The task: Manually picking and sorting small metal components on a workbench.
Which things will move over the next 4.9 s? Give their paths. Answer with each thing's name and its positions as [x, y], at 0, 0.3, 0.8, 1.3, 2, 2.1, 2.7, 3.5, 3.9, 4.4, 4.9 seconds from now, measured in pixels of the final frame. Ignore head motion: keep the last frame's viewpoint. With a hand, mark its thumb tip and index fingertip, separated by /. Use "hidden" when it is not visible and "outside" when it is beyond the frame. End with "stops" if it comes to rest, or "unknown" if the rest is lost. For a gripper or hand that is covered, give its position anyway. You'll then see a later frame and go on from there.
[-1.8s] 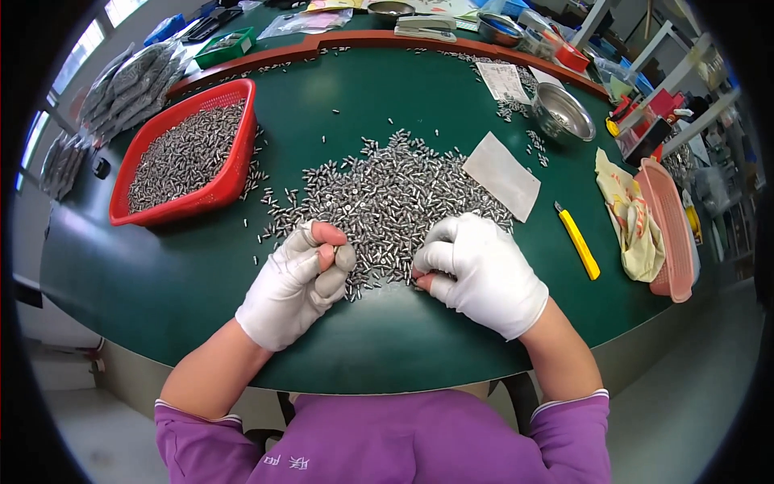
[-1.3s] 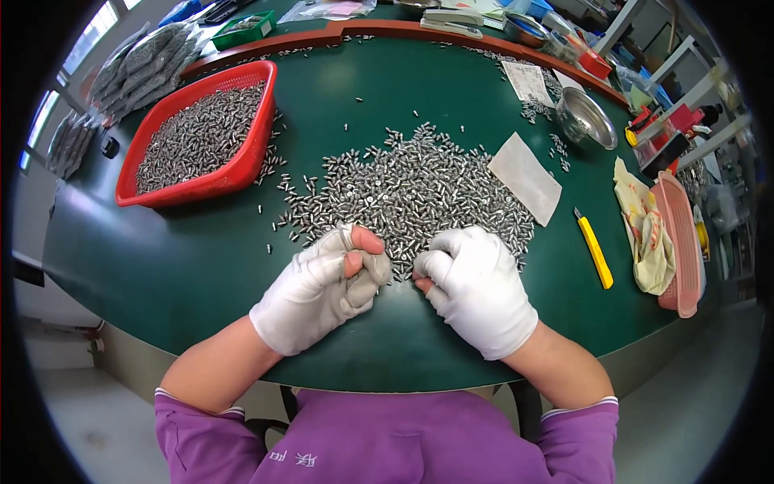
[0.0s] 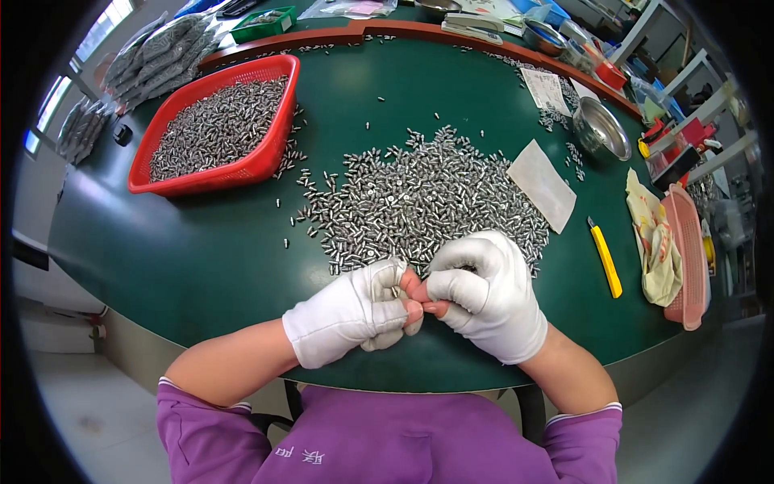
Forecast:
small metal pin: hidden [416, 287] [406, 278] [398, 261] [396, 261] [396, 265] hidden hidden hidden hidden hidden
small metal pin: hidden hidden hidden hidden hidden hidden hidden hidden [422, 279] [411, 278] [405, 277]
left hand: [423, 302]/[419, 302] [410, 286]/[409, 295] [400, 273]/[411, 286] [387, 265]/[399, 262] [385, 257]/[397, 263] [387, 259]/[399, 269] [416, 288]/[423, 278] [390, 260]/[404, 264] [411, 280]/[409, 280] [406, 272]/[415, 288] [399, 269]/[415, 277]
right hand: [426, 307]/[431, 291] [427, 301]/[437, 286] [450, 268]/[450, 260] [433, 288]/[437, 280] [437, 282]/[439, 268] [430, 285]/[432, 272] [421, 289]/[420, 271] [427, 289]/[429, 276] [434, 281]/[439, 264] [437, 263]/[445, 250] [429, 280]/[432, 267]

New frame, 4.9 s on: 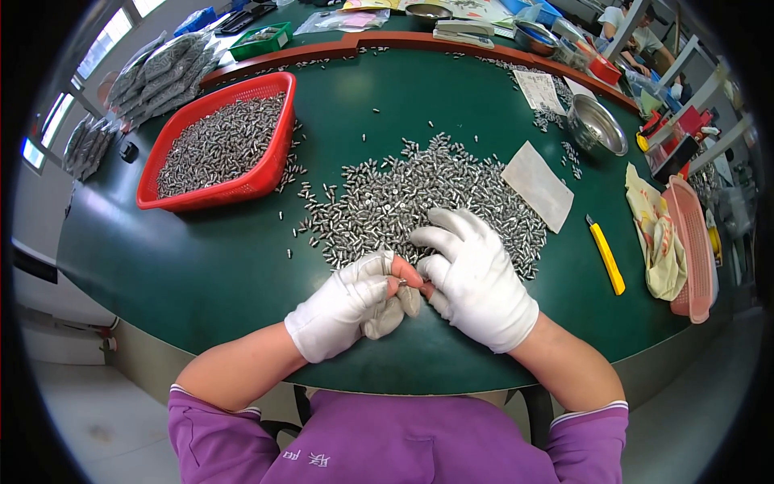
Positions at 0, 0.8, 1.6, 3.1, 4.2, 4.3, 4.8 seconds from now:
small metal pin: hidden hidden hidden hidden [417, 296] [416, 295] [408, 282]
left hand: [396, 274]/[413, 282] [404, 281]/[413, 292] [369, 248]/[393, 254] [383, 259]/[400, 267] [414, 290]/[417, 287] [415, 292]/[416, 288] [402, 276]/[408, 287]
right hand: [429, 285]/[430, 271] [429, 283]/[425, 267] [425, 288]/[427, 274] [424, 290]/[424, 271] [421, 306]/[422, 281] [418, 304]/[419, 280] [422, 296]/[426, 273]

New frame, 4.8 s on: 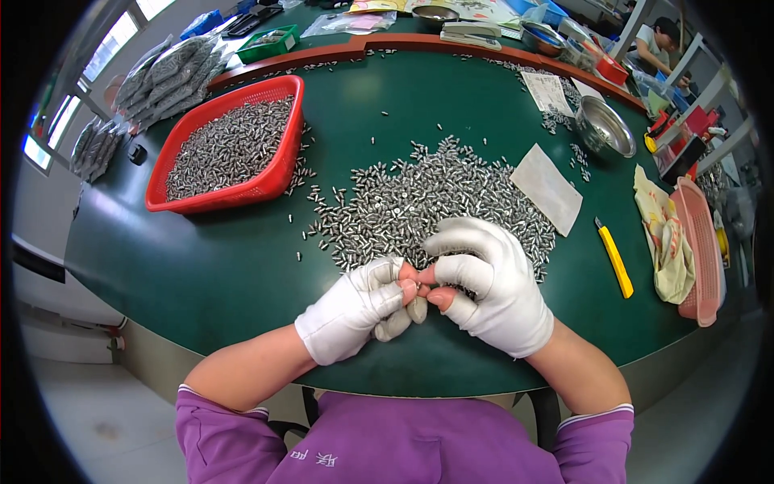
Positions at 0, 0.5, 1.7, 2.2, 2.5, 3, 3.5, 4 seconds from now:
small metal pin: [417, 286] [393, 256] hidden hidden hidden hidden hidden hidden
small metal pin: hidden hidden [417, 289] [408, 274] hidden hidden hidden hidden
left hand: [411, 279]/[417, 290] [387, 257]/[399, 254] [412, 282]/[424, 298] [398, 267]/[417, 283] [405, 275]/[413, 289] [416, 276]/[423, 293] [393, 259]/[405, 277] [417, 348]/[422, 356]
right hand: [431, 299]/[435, 276] [431, 299]/[431, 289] [426, 300]/[426, 280] [438, 283]/[436, 269] [431, 306]/[425, 291] [455, 269]/[456, 254] [473, 245]/[480, 232] [443, 282]/[441, 275]

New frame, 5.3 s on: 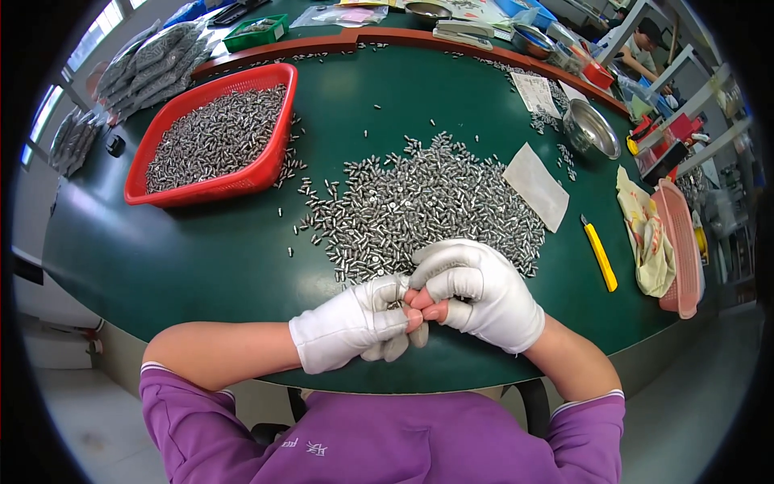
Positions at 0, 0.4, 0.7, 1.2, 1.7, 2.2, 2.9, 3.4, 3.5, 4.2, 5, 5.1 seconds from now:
left hand: [425, 316]/[427, 314] [416, 301]/[422, 312] [414, 297]/[421, 313] [411, 311]/[423, 304] [416, 299]/[419, 299] [406, 288]/[408, 296] [411, 298]/[412, 300] [399, 294]/[404, 294] [395, 295]/[403, 293] [402, 291]/[408, 293] [278, 125]/[283, 132] [228, 83]/[232, 85]
right hand: [422, 324]/[425, 301] [433, 305]/[436, 288] [435, 296]/[437, 284] [439, 280]/[440, 267] [418, 308]/[429, 283] [427, 297]/[435, 276] [426, 287]/[432, 269] [416, 305]/[424, 284] [415, 307]/[420, 286] [426, 296]/[429, 276] [435, 269]/[433, 260] [433, 272]/[430, 266]

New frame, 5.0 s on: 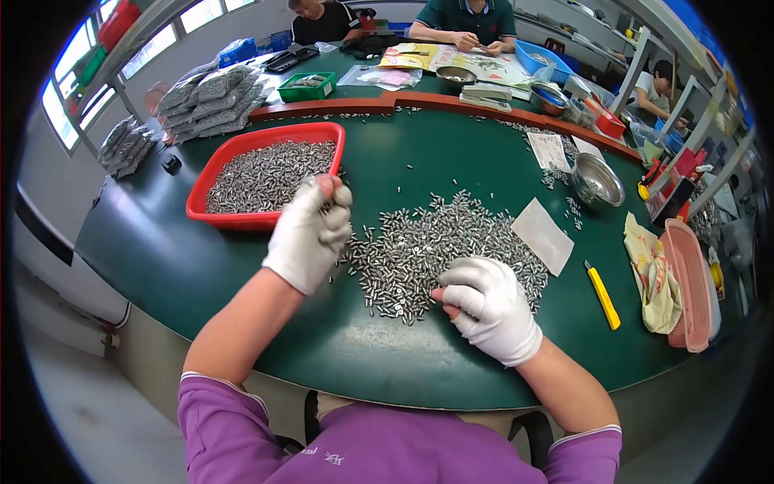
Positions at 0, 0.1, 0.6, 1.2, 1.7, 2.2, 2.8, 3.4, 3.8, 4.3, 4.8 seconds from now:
yellow utility knife: [602, 296] [602, 296] [602, 296] [599, 298] [454, 403] [422, 389] [423, 386] [593, 287] [582, 295] stops
small metal pin: hidden hidden hidden [398, 365] [400, 368] [399, 370] [399, 370] [394, 331] hidden hidden hidden
left hand: [326, 178]/[329, 184] [285, 136]/[288, 138] [276, 172]/[275, 168] [387, 368]/[390, 360] [384, 369]/[387, 364] [386, 371]/[380, 368] [384, 372]/[379, 367] [392, 337]/[393, 325] [434, 337]/[436, 334] [437, 326]/[441, 323] [429, 319]/[434, 328]
right hand: [446, 304]/[444, 295] [444, 306]/[440, 300] [463, 283]/[462, 272] [602, 315]/[613, 304] [474, 430]/[477, 390] [452, 430]/[438, 390] [458, 428]/[438, 391] [595, 321]/[599, 289] [490, 299]/[491, 293] [452, 328]/[460, 315] [448, 331]/[449, 319]

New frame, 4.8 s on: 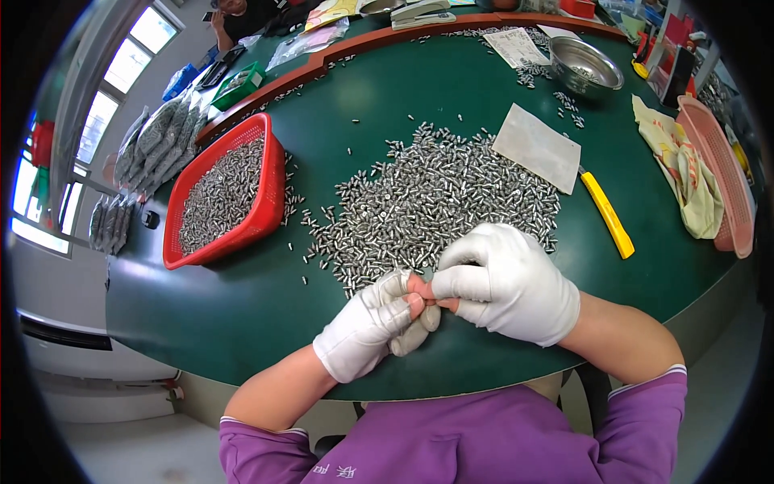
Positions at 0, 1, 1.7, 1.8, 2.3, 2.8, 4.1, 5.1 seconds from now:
right hand: [446, 301]/[440, 290] [457, 288]/[453, 276] [444, 300]/[441, 282] [440, 305]/[437, 289] [444, 297]/[441, 279] [441, 304]/[438, 285] [454, 281]/[455, 270] [437, 302]/[433, 285]

